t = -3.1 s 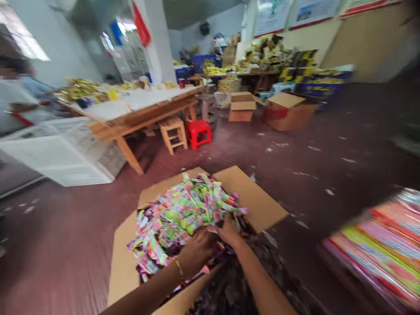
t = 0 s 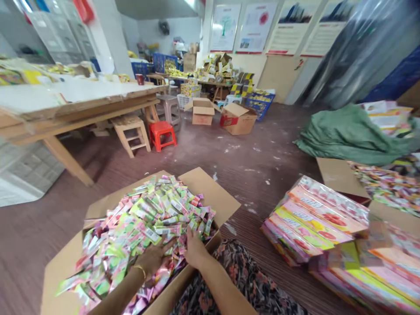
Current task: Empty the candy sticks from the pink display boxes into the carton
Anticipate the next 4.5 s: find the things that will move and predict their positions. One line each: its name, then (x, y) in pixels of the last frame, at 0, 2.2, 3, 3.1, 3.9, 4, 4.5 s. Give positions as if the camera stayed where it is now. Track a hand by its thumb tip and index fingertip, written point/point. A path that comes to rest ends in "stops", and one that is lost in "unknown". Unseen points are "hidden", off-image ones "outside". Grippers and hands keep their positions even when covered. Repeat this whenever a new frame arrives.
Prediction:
pile of wrapped candy sticks: (141, 236) (152, 234) (150, 231) (150, 232) (152, 252) (154, 255) (150, 251)
left hand: (167, 255)/(176, 239) (193, 193)/(191, 184) (197, 203)/(198, 196) (195, 205)/(200, 203) unknown
right hand: (189, 252)/(187, 227) (181, 221)/(187, 212) (177, 223)/(183, 212) (177, 222)/(183, 213) (161, 254)/(158, 231) (162, 251)/(159, 228) (168, 243)/(168, 226)

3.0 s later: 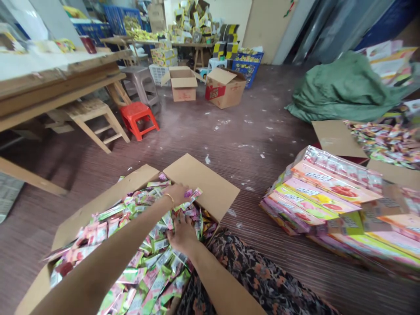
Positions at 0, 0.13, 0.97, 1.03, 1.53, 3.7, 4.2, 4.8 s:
pile of wrapped candy sticks: (135, 249) (136, 250) (141, 277) (147, 272) (140, 271) (145, 264) (141, 256) (141, 251)
right hand: (168, 231)/(174, 214) (167, 230)/(173, 215) (152, 275)/(144, 249) (154, 270)/(146, 244) (161, 256)/(157, 236) (161, 270)/(158, 241) (191, 291)/(189, 268) (187, 277)/(184, 256)

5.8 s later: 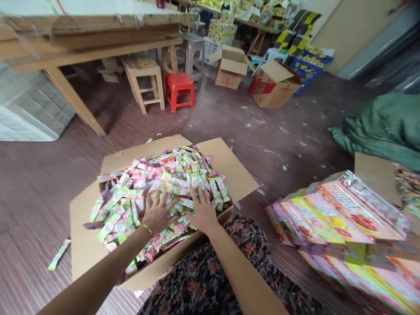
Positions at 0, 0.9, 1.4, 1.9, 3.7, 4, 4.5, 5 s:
left hand: (178, 216)/(177, 199) (168, 203)/(176, 187) (204, 179)/(202, 170) (186, 171)/(189, 164) unknown
right hand: (189, 211)/(192, 189) (192, 212)/(197, 188) (197, 195)/(206, 190) unknown

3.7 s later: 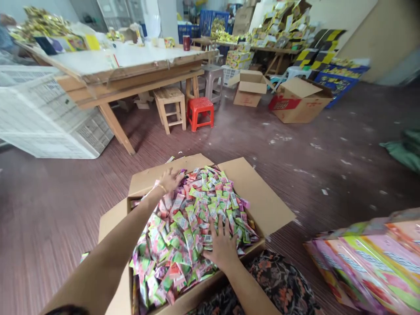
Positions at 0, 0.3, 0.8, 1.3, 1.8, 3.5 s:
pile of wrapped candy sticks: (190, 226) (188, 227) (184, 226) (180, 220) (178, 218) (194, 223)
right hand: (206, 250)/(209, 219) (203, 249)/(208, 216) (203, 250)/(209, 214) (230, 228)/(231, 215) (224, 204)/(234, 191) (239, 251)/(236, 252)

